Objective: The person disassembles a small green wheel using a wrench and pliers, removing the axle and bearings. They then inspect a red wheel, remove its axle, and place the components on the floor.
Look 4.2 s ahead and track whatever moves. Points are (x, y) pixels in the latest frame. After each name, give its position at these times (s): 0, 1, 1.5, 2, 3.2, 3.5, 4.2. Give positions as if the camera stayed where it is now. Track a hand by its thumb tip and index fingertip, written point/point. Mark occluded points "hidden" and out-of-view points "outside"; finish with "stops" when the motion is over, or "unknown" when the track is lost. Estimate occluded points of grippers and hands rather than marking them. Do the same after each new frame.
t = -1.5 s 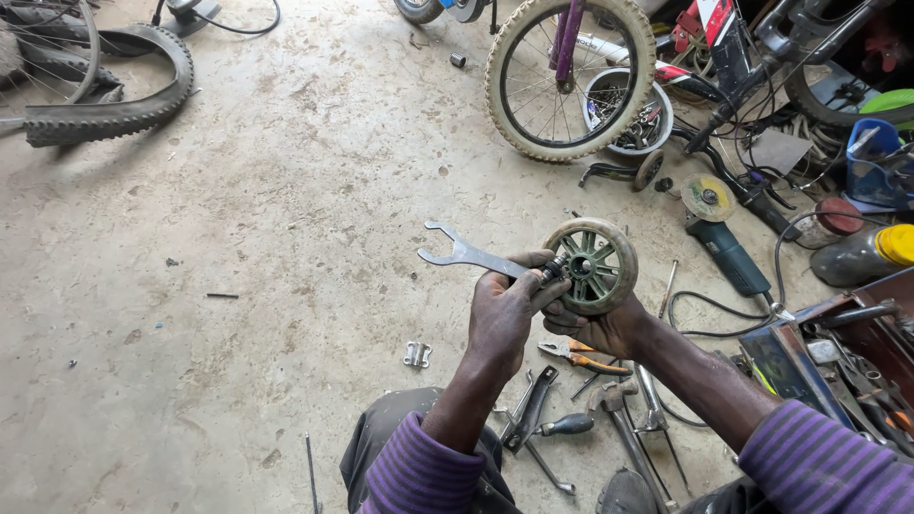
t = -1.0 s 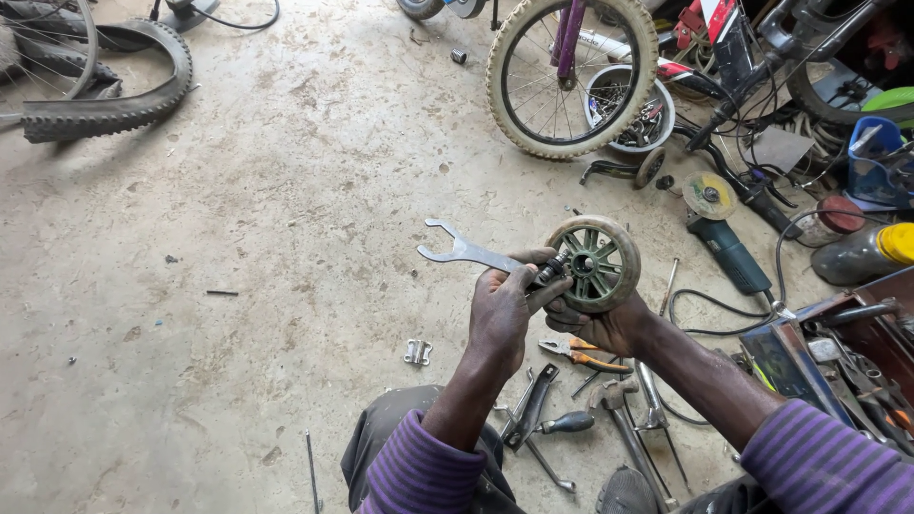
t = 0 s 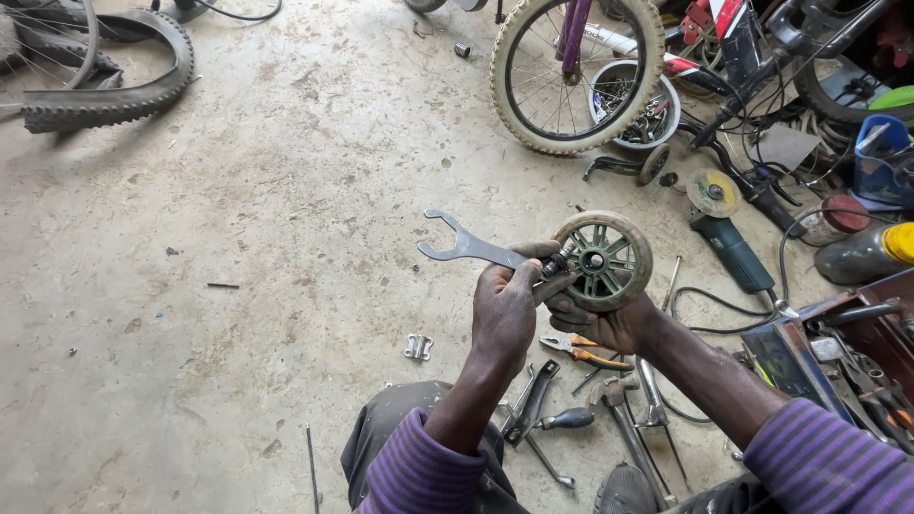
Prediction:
small green spoked wheel: (601, 261) (591, 263) (589, 266) (589, 266) (540, 281) (500, 303) (464, 330)
flat silver open-jaw wrench: (473, 246) (477, 243) (474, 244) (474, 244) (390, 240) (322, 324) (399, 352)
short dark axle bolt: (554, 263) (554, 259) (552, 260) (554, 258) (471, 265) (387, 329) hidden
left hand: (534, 267)/(551, 246) (531, 264)/(551, 245) (530, 263)/(549, 245) (531, 263)/(549, 244) (452, 266)/(466, 248) (375, 324)/(383, 322) (420, 358)/(435, 350)
right hand: (605, 269)/(566, 269) (593, 270)/(556, 274) (596, 272)/(556, 276) (594, 274)/(552, 277) (536, 283)/(508, 294) (481, 307)/(462, 324) (478, 323)/(472, 317)

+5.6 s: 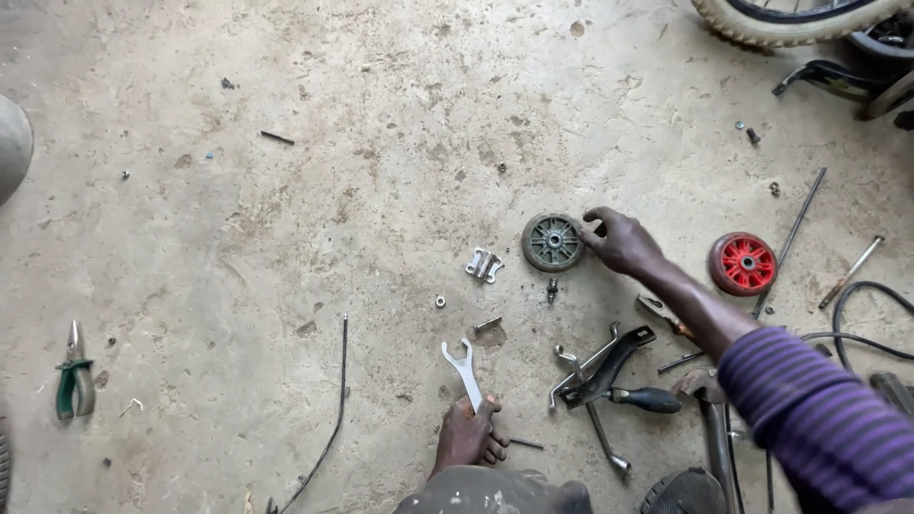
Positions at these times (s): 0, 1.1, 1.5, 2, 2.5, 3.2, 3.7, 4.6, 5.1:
flat silver open-jaw wrench: (467, 376) (500, 403) stops
short dark axle bolt: (551, 291) (551, 291) (551, 291) (554, 295) (519, 280) (510, 265) (533, 232) (575, 304) (575, 304)
left hand: (489, 399)/(498, 409) (587, 393)/(537, 342) (571, 349)/(537, 309) (551, 362)/(512, 358) (492, 326)/(471, 300) (496, 286)/(492, 272) (495, 274)/(493, 269) (511, 295)/(499, 286) (508, 297)/(503, 289)
right hand: (581, 233)/(590, 219) (601, 263)/(577, 267) (603, 280)/(581, 278) (566, 292)/(548, 282) (522, 289)/(518, 272) (518, 278)/(518, 259) (539, 243)/(543, 228) (571, 274)/(576, 271) (587, 254)/(592, 252)

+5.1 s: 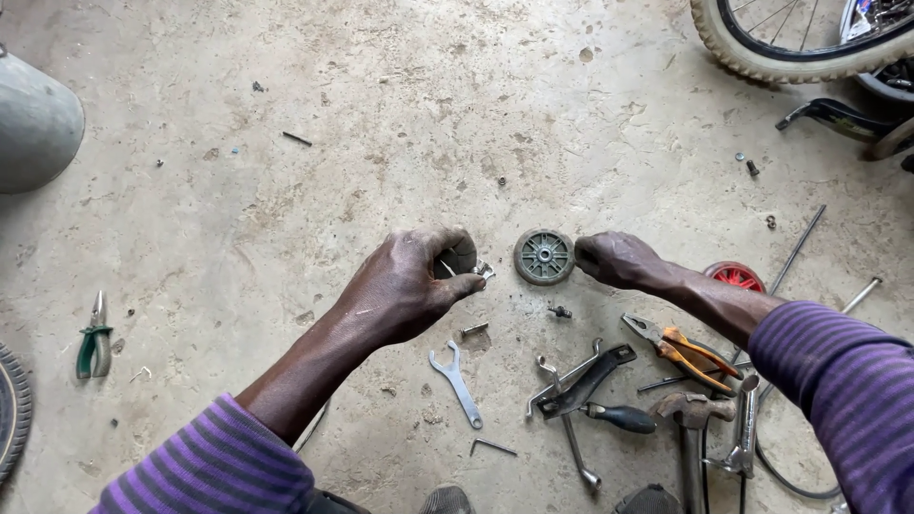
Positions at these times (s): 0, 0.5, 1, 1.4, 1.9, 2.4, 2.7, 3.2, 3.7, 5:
small green spoked wheel: (544, 257) (544, 257) (544, 257) (544, 257) (544, 257) (537, 262) (531, 260) (481, 235) (481, 220) (481, 221)
small silver bearing piece: hidden hidden hidden hidden hidden hidden hidden (470, 238) (461, 208) hidden
left hand: (470, 287)/(467, 280) (470, 294)/(461, 290) (475, 295)/(467, 288) (479, 301)/(475, 291) (506, 325)/(505, 323) (493, 314)/(491, 312) (483, 308)/(483, 301) (456, 250)/(460, 241) (452, 224)/(463, 220) (458, 233)/(459, 229)
right hand: (580, 265)/(586, 264) (584, 264)/(589, 261) (586, 263)/(591, 260) (581, 263)/(588, 260) (554, 264)/(562, 236) (550, 267)/(557, 239) (541, 260)/(542, 240) (499, 235)/(485, 202) (499, 224)/(490, 202) (490, 222)/(490, 201)

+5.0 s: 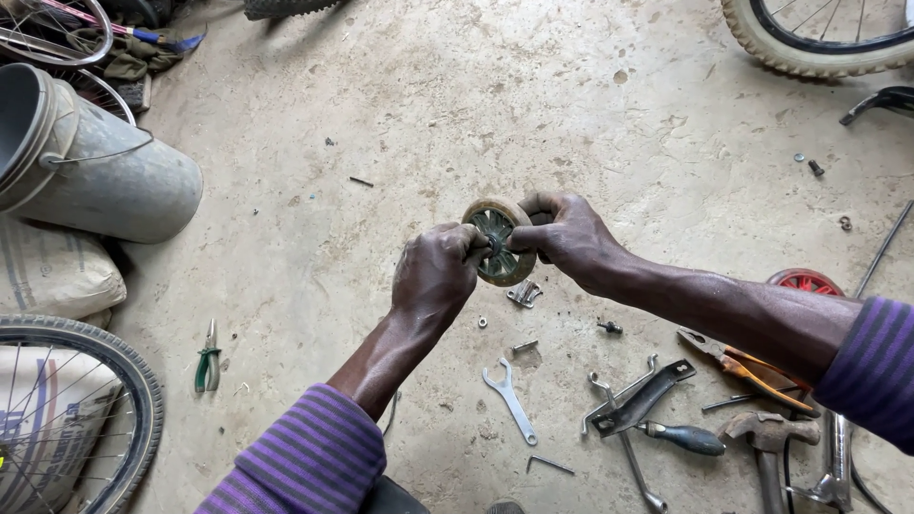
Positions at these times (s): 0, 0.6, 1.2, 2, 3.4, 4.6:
small green spoked wheel: (498, 241) (498, 242) (498, 243) (500, 240) (580, 260) (620, 271)
left hand: (484, 254)/(485, 250) (484, 253)/(486, 252) (487, 255)/(484, 252) (470, 246)/(466, 237) (490, 253)/(483, 261) (504, 263)/(493, 276)
right hand: (509, 242)/(511, 224) (515, 244)/(514, 227) (516, 245)/(514, 227) (538, 230)/(537, 222) (603, 256)/(596, 231) (647, 273)/(644, 248)

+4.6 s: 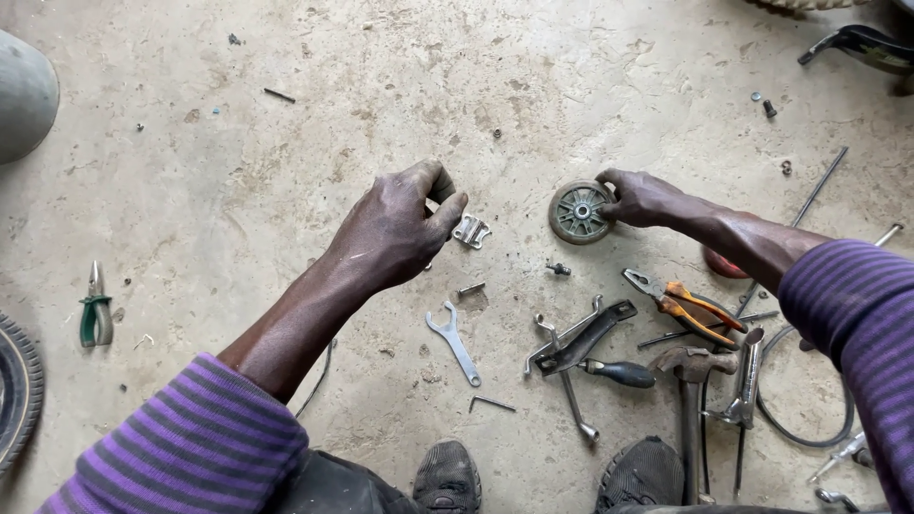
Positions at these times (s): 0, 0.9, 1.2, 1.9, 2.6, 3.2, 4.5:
small green spoked wheel: (583, 211) (604, 207) stops
short dark axle bolt: (558, 268) (558, 268) (558, 268) (554, 272) (450, 166) (453, 143) (456, 147)
small silver bearing piece: hidden (460, 207) (455, 206) (460, 214) hidden hidden (422, 157)
left hand: (459, 202)/(444, 218) (453, 218)/(450, 216) (449, 223)/(446, 215) (452, 232)/(453, 220) (418, 157)/(434, 184) (422, 152)/(432, 161) (433, 161)/(432, 154)
right hand: (603, 213)/(600, 185) (604, 207)/(608, 206) (586, 226)/(588, 222) (559, 282)/(559, 265) (465, 186)/(462, 166) (473, 166)/(465, 139) (465, 173)/(467, 137)

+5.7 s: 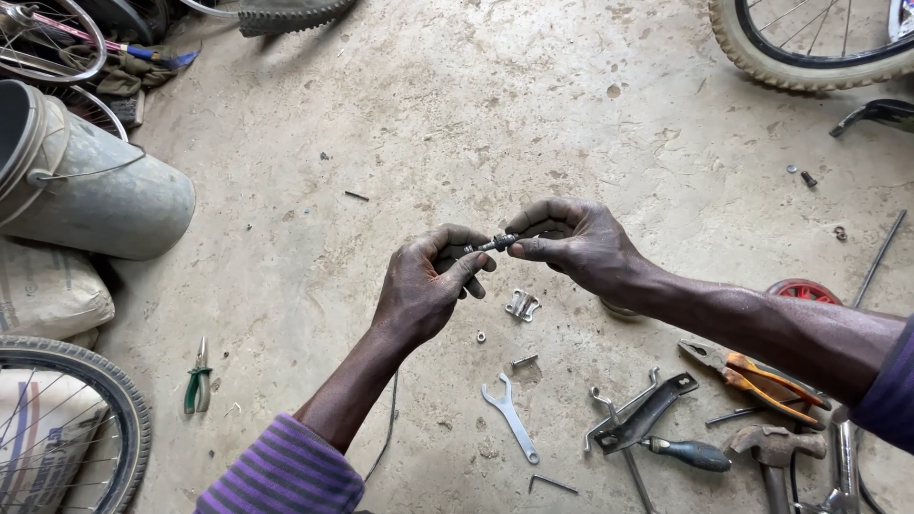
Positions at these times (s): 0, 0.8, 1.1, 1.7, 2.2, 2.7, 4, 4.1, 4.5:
small green spoked wheel: (623, 300) (623, 300) (623, 300) (623, 300) (623, 300) (628, 282) (620, 282) (620, 281) (613, 243)
short dark axle bolt: (500, 241) (575, 247) (645, 264) (650, 273) (648, 272) (655, 268) (679, 268) (679, 266) (676, 224)
small silver bearing piece: (473, 248) (477, 258) (486, 263) hidden hidden hidden hidden hidden hidden
left hand: (484, 257)/(486, 242) (485, 265)/(493, 259) (493, 272)/(501, 267) (526, 299)/(529, 307) (582, 331)/(570, 331) (606, 304)/(618, 308) (643, 314)/(609, 271) (648, 310)/(611, 269) (621, 247)/(615, 251)
right hand: (506, 253)/(510, 227) (590, 247)/(585, 240) (651, 267)/(648, 257) (663, 274)/(661, 268) (657, 279)/(656, 267) (667, 276)/(662, 260) (693, 275)/(688, 260) (693, 272)/(689, 257) (691, 230)/(687, 215)

